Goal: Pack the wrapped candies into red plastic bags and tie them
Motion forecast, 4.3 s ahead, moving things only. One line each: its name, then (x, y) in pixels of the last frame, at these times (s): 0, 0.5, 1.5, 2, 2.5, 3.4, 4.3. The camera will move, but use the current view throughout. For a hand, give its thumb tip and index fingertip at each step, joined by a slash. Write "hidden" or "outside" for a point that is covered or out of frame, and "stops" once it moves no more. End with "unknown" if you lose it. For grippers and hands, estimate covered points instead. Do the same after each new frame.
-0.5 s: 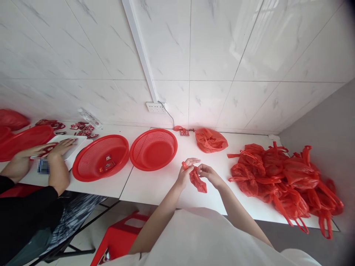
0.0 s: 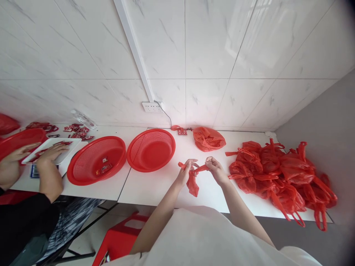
red plastic bag: (192, 181) (193, 174) (191, 172) (211, 173) (267, 160) (268, 165) (268, 165)
left hand: (191, 161)/(198, 162) (183, 159)/(187, 157) (185, 178)/(184, 184) (182, 186)/(180, 201) (181, 184)/(180, 201) (179, 183)/(179, 202) (178, 183)/(178, 201)
right hand: (205, 162)/(206, 163) (221, 153)/(216, 156) (190, 180)/(190, 169) (218, 169)/(216, 167) (253, 150)/(254, 147) (222, 126)/(221, 124) (227, 126)/(225, 122)

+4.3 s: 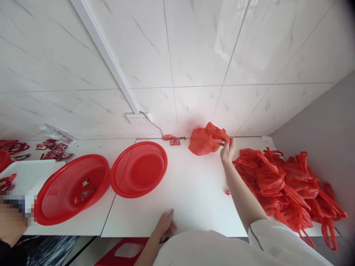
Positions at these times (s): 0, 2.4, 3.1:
red plastic bag: (214, 136) (193, 207) (195, 201)
left hand: (173, 206)/(175, 229) (175, 214)/(173, 215) unknown
right hand: (225, 139)/(222, 135) (204, 209)/(201, 196) (213, 203)/(213, 199)

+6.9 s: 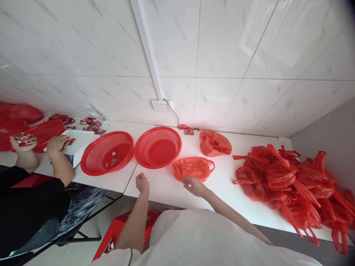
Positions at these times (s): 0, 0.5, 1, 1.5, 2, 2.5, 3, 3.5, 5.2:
red plastic bag: (192, 168) (192, 168) (192, 168) (192, 168) (192, 168) (192, 168) (192, 168) (192, 166) (207, 163)
red plastic basket: (108, 153) (108, 153) (95, 142) (179, 148) (202, 154) (191, 154) (172, 165) (149, 179) (160, 157)
red plastic basket: (158, 147) (158, 147) (158, 147) (158, 147) (155, 147) (117, 150) (115, 148) stops
right hand: (185, 185)/(182, 182) (179, 200)/(177, 198) (175, 194)/(174, 192) (189, 172)/(190, 168) (210, 178)/(211, 175) (203, 178)/(204, 176) (193, 181)/(193, 177) (189, 175)/(189, 169) (200, 180)/(198, 179)

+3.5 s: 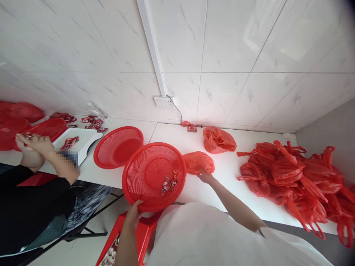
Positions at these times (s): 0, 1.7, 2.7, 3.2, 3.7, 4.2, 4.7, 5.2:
red plastic bag: (198, 163) (212, 162) stops
red plastic basket: (154, 177) (164, 155) stops
red and white wrapped candy: (165, 186) hidden (209, 176) (207, 159) stops
orange wrapped candy: hidden hidden (177, 167) (185, 166) (193, 164) (200, 163) (205, 168) (206, 166)
right hand: (194, 172)/(194, 166) (206, 176)/(204, 176) (214, 169)/(214, 176) (211, 166)/(212, 165) (213, 177)/(213, 176) (205, 164)/(203, 171) (206, 167)/(203, 178) (206, 164)/(210, 178)

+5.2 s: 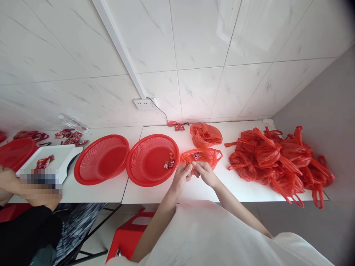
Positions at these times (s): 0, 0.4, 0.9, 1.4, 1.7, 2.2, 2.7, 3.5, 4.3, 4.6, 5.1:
orange wrapped candy: (194, 165) (192, 170) (193, 172) (191, 170) (188, 167) (195, 176) (195, 171) (193, 163) hidden hidden hidden
red patterned wrapped candy: (166, 165) (166, 165) (166, 165) (166, 165) (166, 165) (166, 165) (166, 165) (166, 165) (184, 167) (191, 166) (193, 170)
left hand: (191, 164)/(185, 174) (190, 167)/(184, 177) (192, 167)/(186, 176) (188, 165)/(189, 180) (186, 164)/(184, 174) (189, 168)/(188, 180) (179, 168)/(177, 173) (169, 164)/(167, 164) (185, 162)/(182, 174) (190, 164)/(189, 174) (190, 167)/(186, 178)
right hand: (192, 163)/(198, 175) (194, 165)/(201, 177) (193, 168)/(194, 178) (196, 173)/(192, 171) (200, 167)/(195, 167) (196, 173)/(200, 183) (194, 169)/(196, 175) (201, 172)/(200, 174) (187, 171)/(193, 182) (190, 169)/(194, 178) (192, 170)/(193, 181)

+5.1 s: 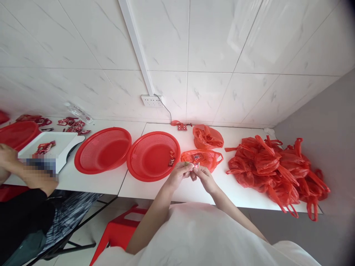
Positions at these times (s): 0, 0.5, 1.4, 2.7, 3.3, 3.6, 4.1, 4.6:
red patterned wrapped candy: (195, 168) (199, 169) (191, 161) (195, 161) (197, 166) (200, 162) (205, 159) (205, 159)
left hand: (193, 164)/(187, 175) (196, 167)/(190, 176) (193, 162)/(195, 165) (195, 168)/(196, 173) (189, 166)/(188, 172) (189, 173)/(187, 177) (174, 161)/(167, 152) (177, 156)/(176, 156)
right hand: (194, 168)/(194, 178) (196, 169)/(202, 179) (202, 168)/(198, 169) (196, 165)/(190, 168) (198, 163)/(197, 167) (201, 163)/(201, 164) (201, 171)/(201, 170) (203, 173)/(203, 172)

